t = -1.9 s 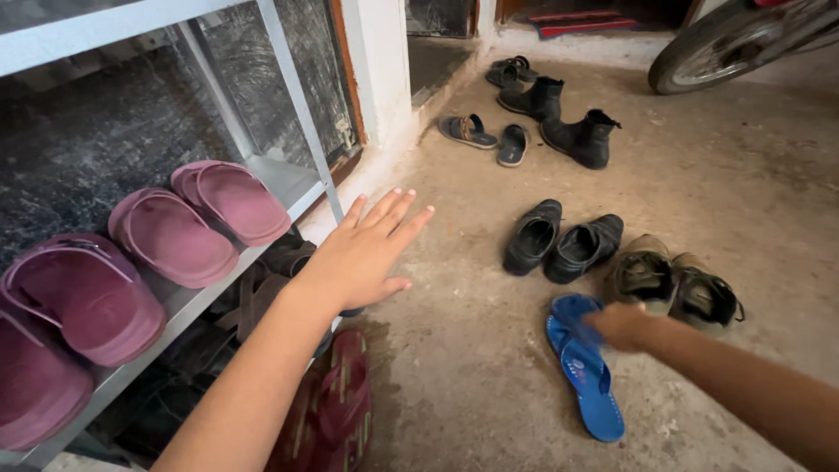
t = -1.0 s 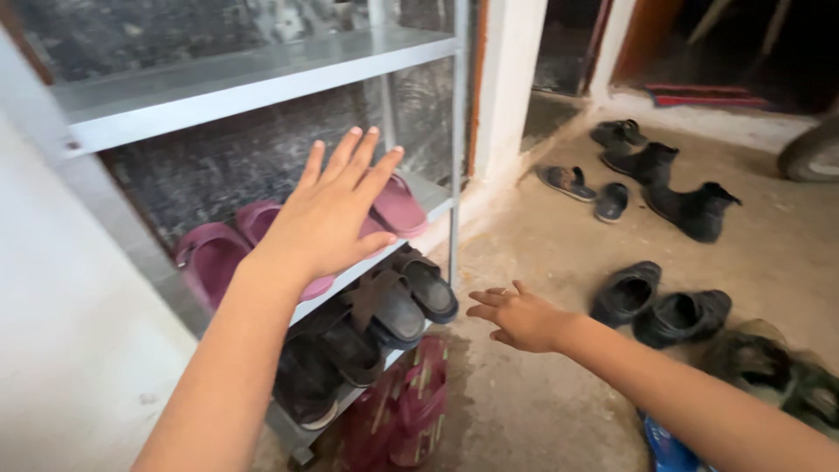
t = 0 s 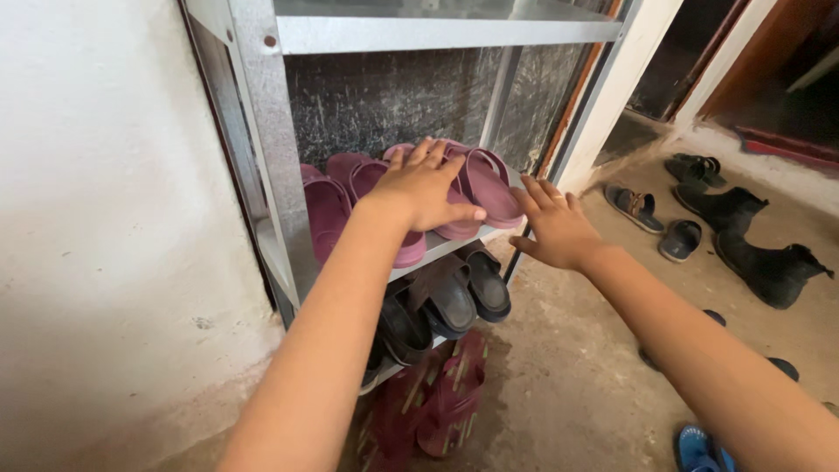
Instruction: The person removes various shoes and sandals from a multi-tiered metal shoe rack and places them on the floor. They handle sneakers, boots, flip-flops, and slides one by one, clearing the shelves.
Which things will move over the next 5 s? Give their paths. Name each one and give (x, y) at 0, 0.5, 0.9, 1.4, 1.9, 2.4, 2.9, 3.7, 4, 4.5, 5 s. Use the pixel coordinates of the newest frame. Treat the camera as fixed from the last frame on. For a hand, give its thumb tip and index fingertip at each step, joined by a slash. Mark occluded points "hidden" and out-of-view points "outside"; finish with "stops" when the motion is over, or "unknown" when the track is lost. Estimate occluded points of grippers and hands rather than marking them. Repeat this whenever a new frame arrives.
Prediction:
light pink cross-strap slide: (489, 186) (491, 179) (525, 194) (638, 274) (694, 375) (667, 417) (683, 436) stops
light pink cross-strap slide: (452, 216) (452, 216) (452, 216) (452, 216) (452, 216) (452, 216) (452, 216) (452, 216) (431, 195) (502, 224) (681, 312)
left hand: (481, 218)/(459, 151) (500, 228)/(481, 158) (512, 242)/(503, 170) (544, 280)/(548, 213) unknown
right hand: (514, 245)/(514, 188) (503, 222)/(497, 198) (555, 232)/(544, 205) (682, 335)/(665, 292) (721, 409)/(699, 380) (667, 459)/(652, 426) (556, 346)/(545, 295) (446, 259)/(444, 219) (452, 250)/(446, 221) (551, 273)/(538, 247) (738, 323)/(735, 305)

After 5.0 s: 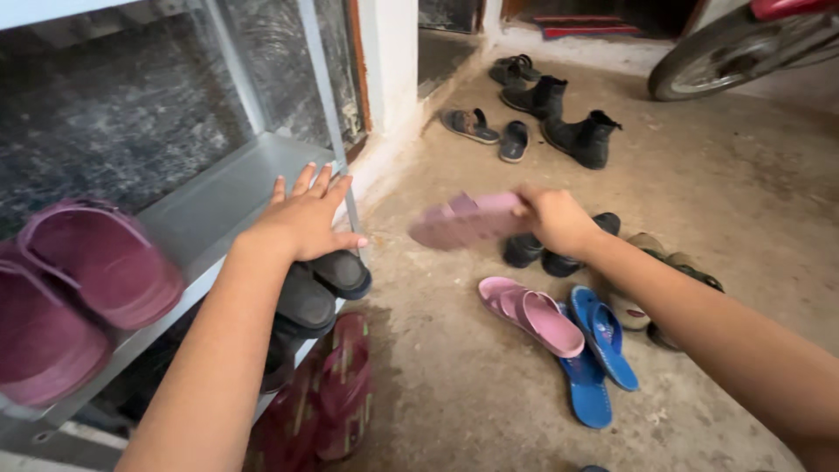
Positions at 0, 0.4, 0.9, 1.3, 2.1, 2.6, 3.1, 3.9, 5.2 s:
light pink cross-strap slide: (472, 220) (551, 253) (574, 297) stops
magenta buckled sandal: (102, 262) (102, 262) (102, 262) (102, 262) (102, 262) (81, 260) (259, 179) (782, 357) hidden
left hand: (364, 246)/(347, 175) (358, 254)/(344, 186) (293, 264)/(273, 195) (205, 276)/(164, 200) (140, 374)/(107, 275) (142, 388)/(122, 287) (254, 307)/(251, 208) (462, 320)/(487, 251) (221, 339)/(207, 241)
right hand: (518, 209)/(513, 194) (590, 241)/(583, 228) (595, 297)/(586, 292) (491, 292)/(474, 271) (169, 348)/(111, 295) (170, 316)/(139, 293) (333, 227)/(320, 191) (776, 314)/(805, 309) (432, 287)/(412, 242)

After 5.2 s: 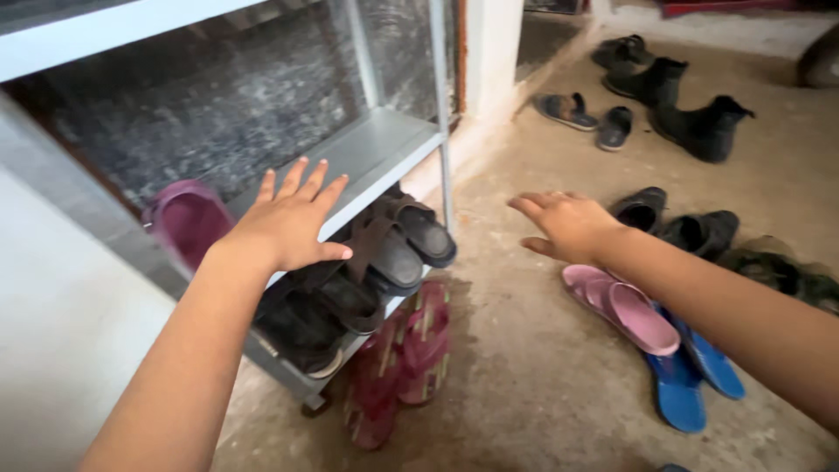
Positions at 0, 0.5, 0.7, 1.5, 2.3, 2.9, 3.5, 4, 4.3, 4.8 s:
magenta buckled sandal: (193, 223) (208, 217) (210, 220) (498, 146) outside outside hidden hidden hidden hidden
maroon striped flip-flop: (423, 344) (423, 344) (423, 344) (423, 344) (423, 344) (423, 344) (423, 344) (423, 344) (423, 344) (444, 358)
maroon striped flip-flop: (375, 387) (375, 387) (375, 387) (375, 387) (375, 387) (375, 387) (375, 387) (375, 387) (375, 387) (410, 410)
left hand: (346, 258)/(342, 177) (243, 267)/(232, 231) (246, 256)/(243, 236) (496, 213)/(503, 175) (576, 259)/(602, 198) (551, 275)/(584, 213) (442, 263)/(460, 194) (364, 287)/(373, 214) (346, 290)/(344, 218) (364, 274)/(365, 197)
right hand: (527, 246)/(512, 202) (420, 275)/(378, 230) (430, 272)/(391, 225) (503, 221)/(500, 131) outside outside (624, 318)/(604, 310) (418, 395)/(393, 365) (407, 410)/(389, 385) (439, 378)/(424, 377)

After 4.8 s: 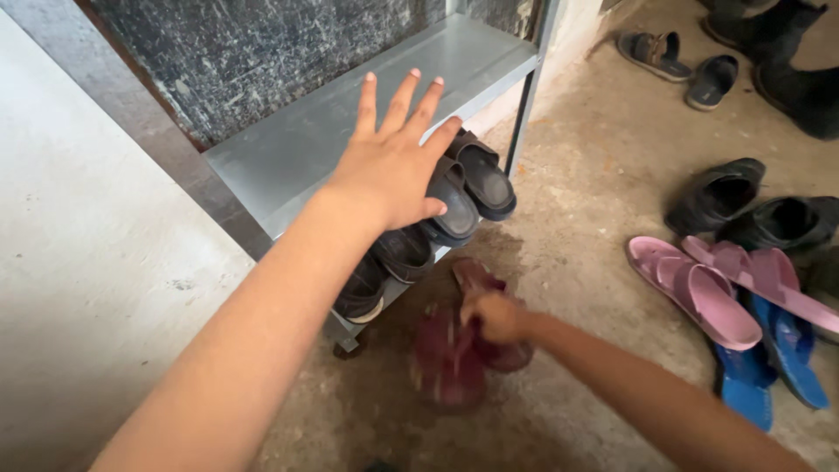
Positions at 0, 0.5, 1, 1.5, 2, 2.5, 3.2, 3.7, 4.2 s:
maroon striped flip-flop: (490, 312) (715, 170) outside outside outside outside hidden hidden hidden
maroon striped flip-flop: (446, 357) (763, 277) outside outside outside outside hidden hidden hidden
left hand: (440, 212)/(454, 118) (511, 229)/(548, 137) (656, 312)/(724, 238) (699, 325)/(794, 267) (619, 296)/(676, 246) (663, 310)/(715, 266) (684, 153)/(716, 60) (528, 208)/(536, 142) (458, 271)/(468, 232)
right hand: (482, 332)/(467, 328) (747, 219)/(739, 211) outside outside outside outside outside (647, 151)/(665, 76) (585, 263)/(569, 220)

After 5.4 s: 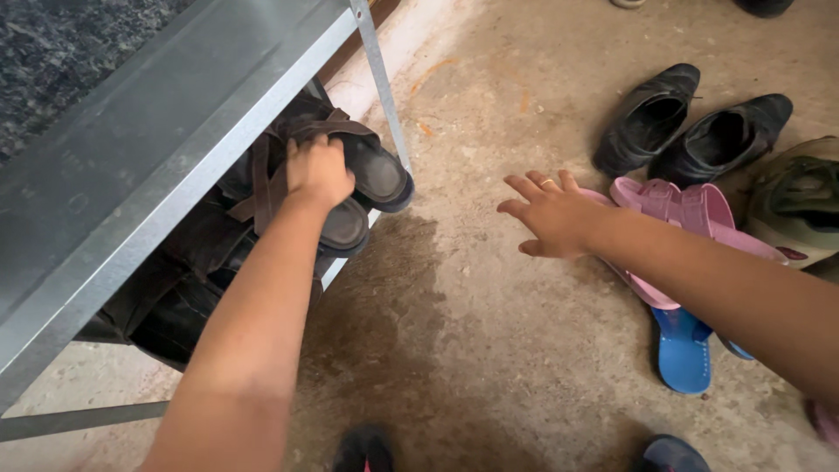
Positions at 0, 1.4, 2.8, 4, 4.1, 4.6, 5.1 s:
brown strapped sandal: (361, 160) (465, 218) (506, 140) stops
brown strapped sandal: (308, 210) (308, 210) (316, 198) (404, 204) (440, 240) (518, 296) (550, 141)
left hand: (349, 178)/(333, 150) (507, 196)/(445, 179) (312, 226)/(293, 167) (356, 196)/(378, 170) (392, 213)/(415, 194) (531, 278)/(542, 272) (463, 210)/(501, 180)
right hand: (525, 252)/(499, 207) (524, 223)/(516, 150) (587, 146)/(609, 102) (583, 226)/(585, 171) (566, 233)/(565, 186) (536, 266)/(528, 247) (593, 137)/(604, 126)

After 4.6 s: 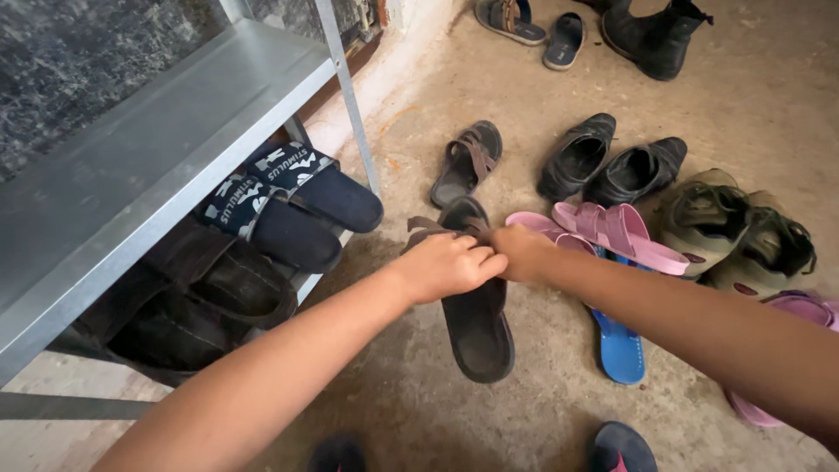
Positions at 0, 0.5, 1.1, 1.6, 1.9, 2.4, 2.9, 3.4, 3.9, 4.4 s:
brown strapped sandal: (472, 295) (496, 167) (497, 156) stops
dark leather loafer: (220, 273) (220, 273) (220, 273) (201, 289) (226, 291) (497, 278) (716, 328) (786, 346) (785, 382) (785, 382)
left hand: (477, 270)/(486, 264) (418, 216)/(448, 190) (295, 260)/(291, 246) (289, 336)/(276, 309) (320, 277)/(307, 270) (496, 200)/(491, 209) (597, 234)/(597, 219) (474, 188)/(471, 172) (315, 232)/(315, 209) (228, 290)/(226, 276)
right hand: (485, 266)/(478, 252) (527, 161)/(535, 153) (510, 188)/(514, 166) (503, 223)/(499, 192) (507, 235)/(493, 191) (534, 288)/(493, 225) (707, 322)/(696, 321) (809, 416)/(806, 386) (769, 331)/(754, 315) (565, 258)/(551, 247)

